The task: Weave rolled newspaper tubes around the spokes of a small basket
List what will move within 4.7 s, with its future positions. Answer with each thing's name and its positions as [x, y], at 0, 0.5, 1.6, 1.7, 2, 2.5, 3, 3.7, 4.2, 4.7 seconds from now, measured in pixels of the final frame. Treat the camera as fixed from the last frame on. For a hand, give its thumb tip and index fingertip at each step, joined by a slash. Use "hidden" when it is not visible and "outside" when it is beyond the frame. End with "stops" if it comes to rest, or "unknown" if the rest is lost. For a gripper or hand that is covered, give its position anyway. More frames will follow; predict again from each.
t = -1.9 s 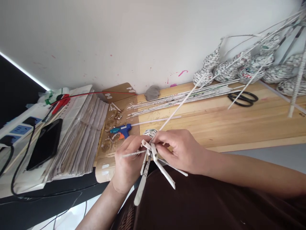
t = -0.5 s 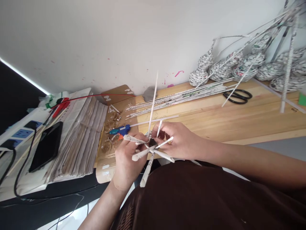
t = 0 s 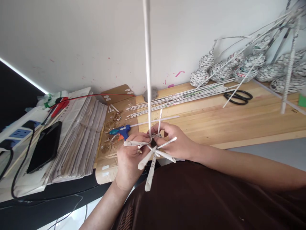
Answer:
left hand: [150, 143]/[151, 142] [150, 141]/[152, 143] [150, 144]/[155, 143] [149, 142]/[154, 140] [151, 141]/[156, 140] [151, 139]/[155, 141] [148, 140]/[149, 142] [148, 142]/[146, 137] [148, 142]/[150, 138] [150, 143]/[153, 140]
right hand: [156, 140]/[150, 136] [154, 137]/[153, 135] [158, 139]/[160, 139] [157, 137]/[161, 138] [152, 133]/[157, 134] [151, 133]/[153, 135] [159, 143]/[149, 143] [164, 142]/[150, 143] [163, 142]/[149, 145] [166, 141]/[155, 144]

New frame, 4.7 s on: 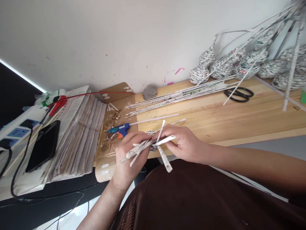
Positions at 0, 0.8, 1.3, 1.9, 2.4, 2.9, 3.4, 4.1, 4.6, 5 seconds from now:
left hand: [149, 141]/[152, 139] [150, 144]/[155, 141] [151, 144]/[152, 142] [145, 152]/[150, 141] [145, 146]/[148, 142] [150, 147]/[152, 140] [149, 142]/[150, 142] stops
right hand: [165, 140]/[153, 142] [153, 140]/[154, 136] [158, 145]/[156, 149] [159, 144]/[153, 149] [155, 147]/[153, 148] [154, 147]/[152, 147] [158, 148]/[153, 148] [155, 152]/[162, 149] [157, 154]/[159, 155] [157, 139]/[156, 140]

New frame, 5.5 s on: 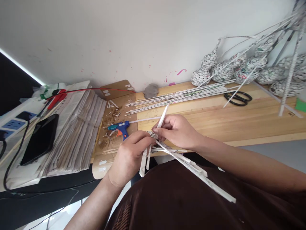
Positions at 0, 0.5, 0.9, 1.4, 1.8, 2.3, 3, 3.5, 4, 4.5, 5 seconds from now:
left hand: [151, 145]/[158, 144] [153, 145]/[159, 144] [153, 142]/[155, 143] [148, 141]/[151, 147] [150, 139]/[152, 143] [149, 137]/[146, 142] [147, 138]/[147, 142] [150, 140]/[153, 141] [151, 140]/[153, 141] [150, 139]/[151, 141] [151, 141]/[155, 139]
right hand: [153, 132]/[154, 133] [152, 128]/[154, 130] [150, 137]/[158, 137] [147, 154]/[149, 155] [160, 144]/[158, 147] [162, 141]/[158, 138] [159, 138]/[157, 142] [155, 141]/[153, 145] [158, 136]/[156, 129] [156, 138]/[156, 141] [158, 136]/[158, 137]

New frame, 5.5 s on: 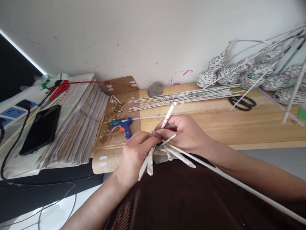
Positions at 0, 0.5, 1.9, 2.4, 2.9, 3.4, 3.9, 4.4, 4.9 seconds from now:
left hand: [160, 144]/[163, 142] [154, 142]/[157, 144] [157, 139]/[161, 138] [155, 137]/[158, 135] [154, 136]/[157, 136] [153, 137]/[158, 136] [153, 138]/[157, 139] [154, 136]/[160, 137] [155, 141]/[162, 140]
right hand: [156, 132]/[155, 133] [158, 139]/[154, 139] [170, 138]/[165, 141] [165, 132]/[161, 132] [164, 135]/[162, 136] [156, 134]/[154, 129] [165, 136]/[159, 136] [163, 136]/[160, 131] [156, 135]/[159, 133]

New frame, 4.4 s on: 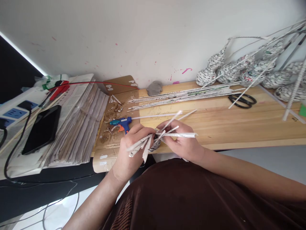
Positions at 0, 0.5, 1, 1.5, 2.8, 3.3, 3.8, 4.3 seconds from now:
small woven newspaper basket with spokes: [155, 141] [154, 140] [154, 141] [153, 142] [149, 143] [147, 142] [149, 142] [162, 143]
left hand: [152, 135]/[159, 136] [154, 140]/[161, 139] [152, 139]/[158, 139] [150, 136]/[152, 136] [147, 147]/[156, 140] [151, 136]/[151, 136] [154, 132]/[155, 130] [154, 134]/[152, 137]
right hand: [162, 135]/[158, 130] [155, 133]/[157, 132] [157, 133]/[154, 134] [159, 139]/[153, 135] [156, 137]/[157, 132] [154, 137]/[156, 134] [154, 138]/[159, 132] [161, 131]/[158, 128]

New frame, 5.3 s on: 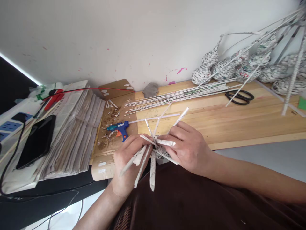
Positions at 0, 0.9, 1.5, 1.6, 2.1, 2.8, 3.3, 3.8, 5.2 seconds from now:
left hand: [151, 145]/[155, 146] [152, 149]/[157, 145] [153, 147]/[156, 146] [153, 146]/[155, 147] [150, 144]/[156, 143] [154, 147]/[158, 150] [154, 145]/[158, 149] [153, 139]/[148, 131] [150, 136]/[152, 133]
right hand: [164, 141]/[159, 143] [156, 138]/[157, 141] [159, 144]/[160, 143] [157, 144]/[157, 143] [157, 134]/[158, 135] [153, 134]/[158, 134] [154, 135]/[157, 135] [157, 136]/[156, 138] [163, 141]/[154, 144]

